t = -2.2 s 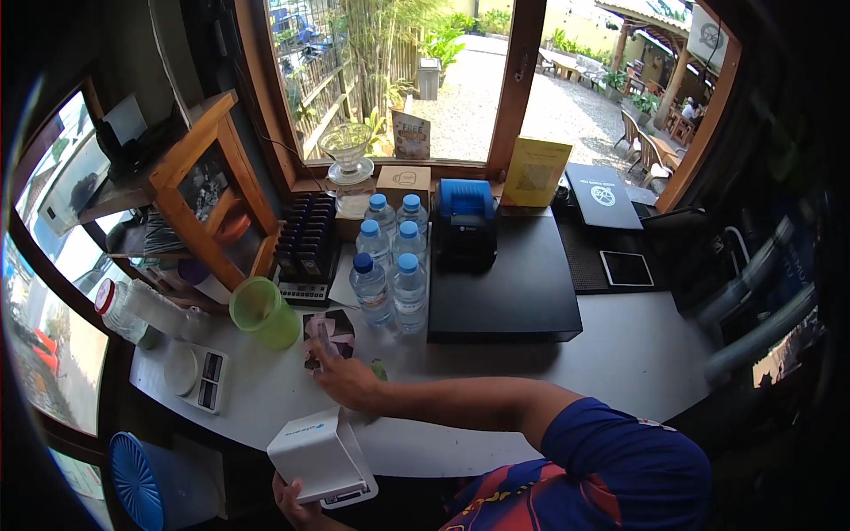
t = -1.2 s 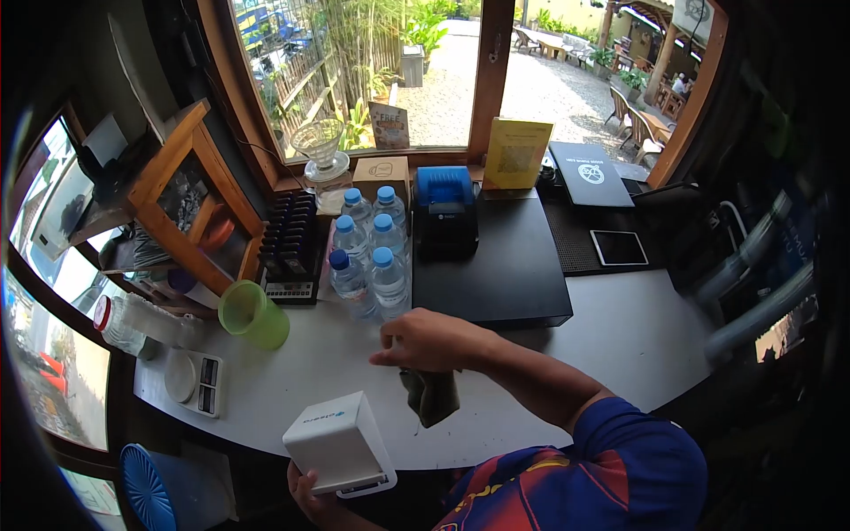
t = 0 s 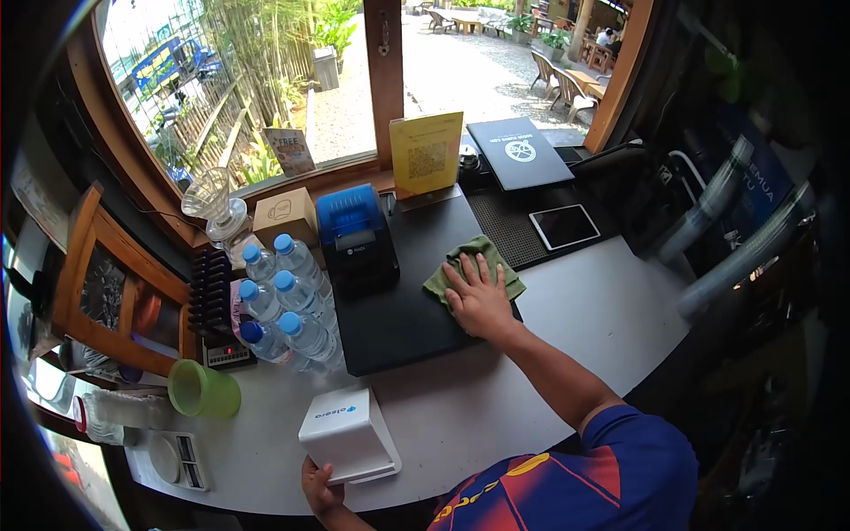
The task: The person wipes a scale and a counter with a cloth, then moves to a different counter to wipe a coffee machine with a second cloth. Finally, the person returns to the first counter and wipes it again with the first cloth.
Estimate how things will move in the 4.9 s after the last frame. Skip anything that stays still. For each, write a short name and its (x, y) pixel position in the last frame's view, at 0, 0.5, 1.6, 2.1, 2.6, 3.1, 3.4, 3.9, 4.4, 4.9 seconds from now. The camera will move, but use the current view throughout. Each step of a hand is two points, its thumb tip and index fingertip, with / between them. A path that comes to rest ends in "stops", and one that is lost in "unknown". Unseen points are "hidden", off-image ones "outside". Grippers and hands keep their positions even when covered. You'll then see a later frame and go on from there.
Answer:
white tablet stand: (348, 435) (353, 427) (350, 426) (350, 430) (351, 427) (350, 426) (352, 427) (353, 426) (361, 429) (370, 438)
green cloth: (474, 273) (439, 233) (462, 253) (460, 240) (460, 240) (480, 281) (468, 287) (454, 259) (467, 280) (442, 306)
left hand: (328, 467)/(323, 442) (332, 457)/(328, 438) (326, 458)/(322, 437) (325, 462)/(320, 441) (324, 458)/(319, 436) (322, 458)/(320, 438) (324, 458)/(325, 434) (325, 454)/(321, 429) (341, 461)/(333, 433) (351, 474)/(338, 449)
right hand: (449, 292)/(449, 263) (416, 251)/(412, 226) (449, 216)/(460, 205) (446, 195)/(448, 182) (446, 196)/(450, 182) (437, 282)/(442, 252) (453, 269)/(446, 244) (429, 254)/(423, 228) (440, 290)/(439, 260) (429, 326)/(418, 297)

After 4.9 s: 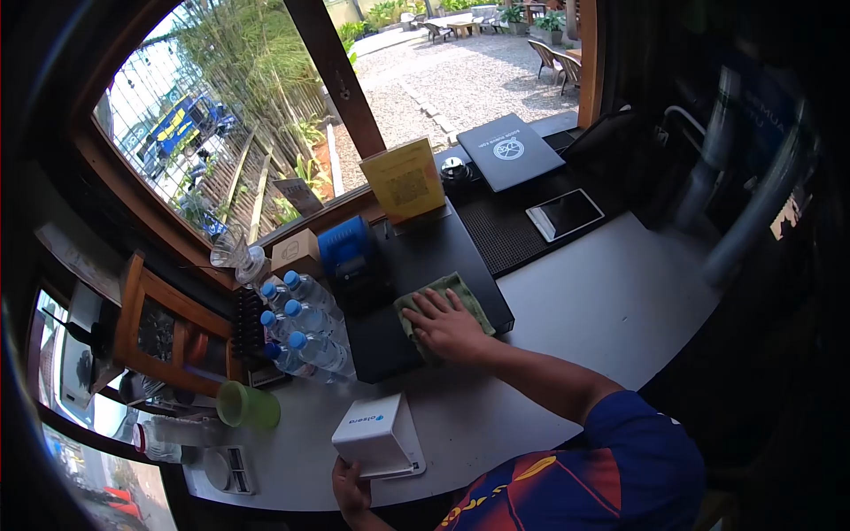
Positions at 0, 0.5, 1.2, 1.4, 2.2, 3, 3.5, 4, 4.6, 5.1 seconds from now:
white tablet stand: (377, 435) (381, 440) (387, 442) (388, 446) (405, 401) (431, 249) stops
green cloth: (442, 313) (476, 305) (423, 333) (413, 333) (529, 303) (547, 314) (454, 328) (483, 380) (565, 331) (599, 331)
left hand: (358, 466)/(351, 446) (361, 463)/(358, 448) (368, 465)/(365, 449) (370, 470)/(365, 455) (368, 421)/(362, 384) (408, 238)/(413, 235) (392, 413)/(379, 402) (362, 466)/(360, 462) (372, 462)/(371, 461) (388, 453)/(366, 451)
right hand: (419, 332)/(408, 308) (456, 316)/(448, 291) (406, 365)/(390, 345) (398, 366)/(383, 346) (543, 308)/(539, 286) (565, 316)/(562, 294) (451, 359)/(428, 344) (501, 399)/(478, 387) (565, 346)/(569, 316) (602, 342)/(600, 315)

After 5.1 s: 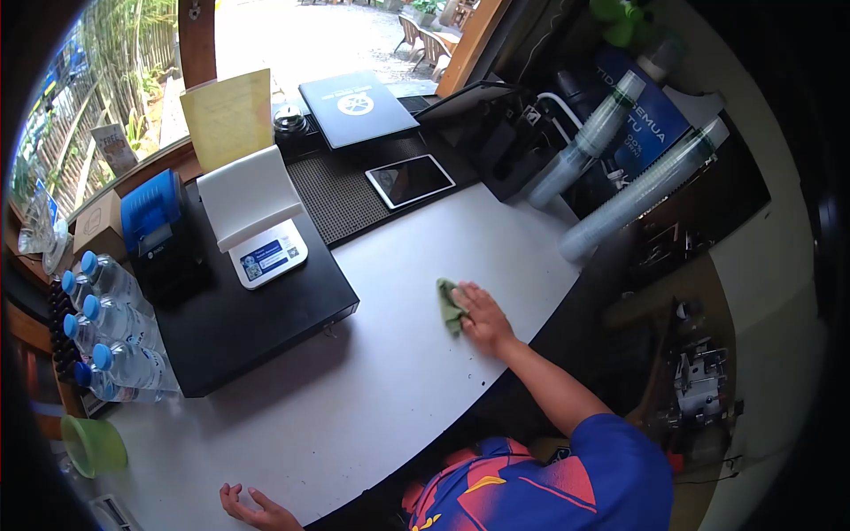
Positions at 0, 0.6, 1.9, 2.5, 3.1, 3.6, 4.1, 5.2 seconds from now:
green cloth: (452, 307) (449, 280) (524, 335) (515, 458) hidden outside outside (552, 289)
left hand: (253, 486)/(229, 485) (242, 484)/(227, 481) (504, 352)/(498, 338) (505, 476)/(501, 472) unknown
right hand: (462, 319)/(457, 291) (463, 294)/(452, 271) (556, 286)/(536, 290) (522, 432)/(510, 432) unknown

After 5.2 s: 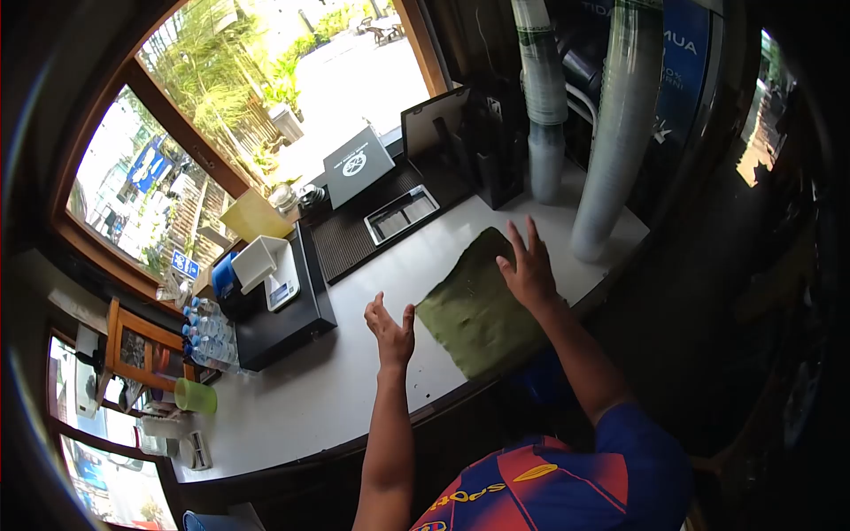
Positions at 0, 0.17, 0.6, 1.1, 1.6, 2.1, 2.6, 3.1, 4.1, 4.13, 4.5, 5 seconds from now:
green cloth: (481, 308) (502, 297) (444, 310) (403, 322) hidden hidden hidden hidden (413, 338) stops
maroon cloth: hidden hidden hidden hidden (761, 417) (761, 417) (761, 417) (763, 413) (808, 345) (808, 345) (811, 352) (801, 358)
left hand: (411, 311)/(381, 297) (411, 354)/(388, 343) (418, 340)/(407, 321) (396, 324)/(374, 303) unknown
right hand: (498, 262)/(504, 233) (493, 302)/(498, 273) (423, 316)/(428, 289) (580, 385)/(575, 383) unknown

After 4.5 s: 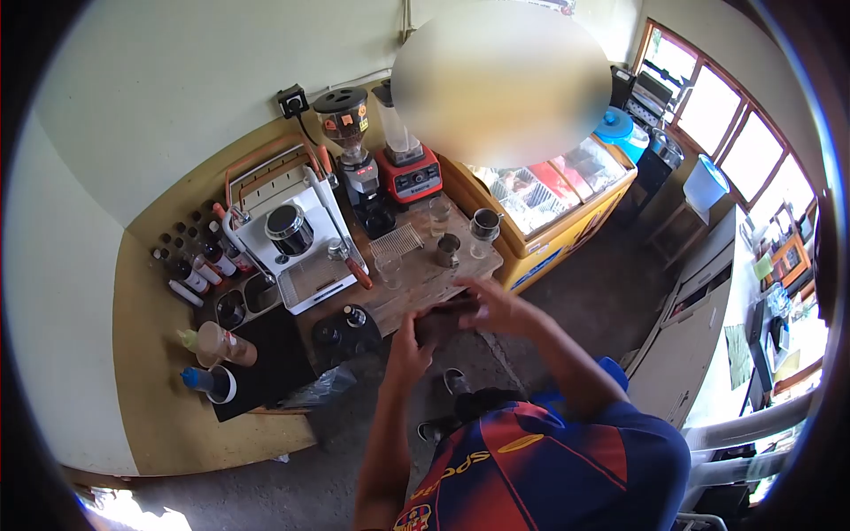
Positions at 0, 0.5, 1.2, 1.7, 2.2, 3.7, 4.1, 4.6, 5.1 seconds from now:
maroon cloth: (445, 320) (443, 326) (470, 325) (479, 318) (466, 309) (374, 353) (307, 207) (279, 129) (248, 111)
left hand: (437, 333)/(427, 314) (448, 338)/(435, 301) (489, 332)/(483, 338) (482, 324)/(503, 303) (476, 310)/(464, 306) (355, 359)/(347, 352) (277, 230)/(274, 226) (223, 152)/(217, 149) (239, 141)/(238, 136)
right hand: (463, 324)/(457, 282) (460, 331)/(445, 322) (486, 318)/(481, 309) (507, 333)/(516, 323) (487, 304)/(487, 299) (351, 320)/(349, 321) (286, 128)/(281, 128) (266, 98)/(266, 100) (240, 73)/(243, 73)

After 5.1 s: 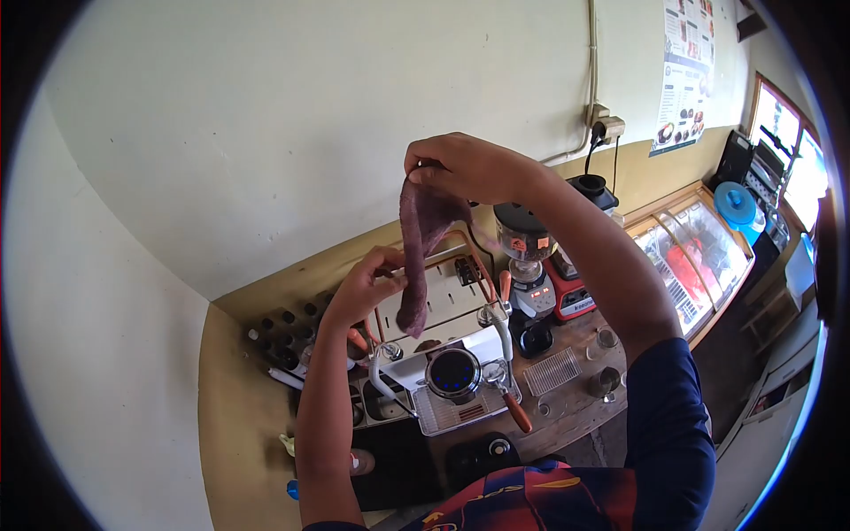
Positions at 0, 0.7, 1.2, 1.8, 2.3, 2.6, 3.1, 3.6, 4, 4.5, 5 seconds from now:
maroon cloth: (424, 236) (435, 239) (440, 243) (440, 252) (418, 242) (425, 250) (414, 247) (413, 246) (422, 288) stops
left hand: (405, 278)/(400, 264) (368, 305)/(340, 297) (365, 303)/(338, 294) (366, 304)/(341, 296) (397, 285)/(396, 268) (408, 260)/(405, 250) (385, 279)/(390, 274) (356, 268)/(349, 263) (382, 321)/(378, 312) (385, 300)/(394, 285) (399, 302)/(400, 281)
right hand: (419, 177)/(422, 176) (427, 182)/(432, 177) (428, 195)/(431, 190) (427, 198)/(428, 192) (414, 182)/(417, 176) (407, 203)/(409, 196) (437, 172)/(438, 165) (455, 202)/(451, 195) (470, 288)/(468, 288) (449, 302)/(438, 278) (455, 308)/(426, 274)

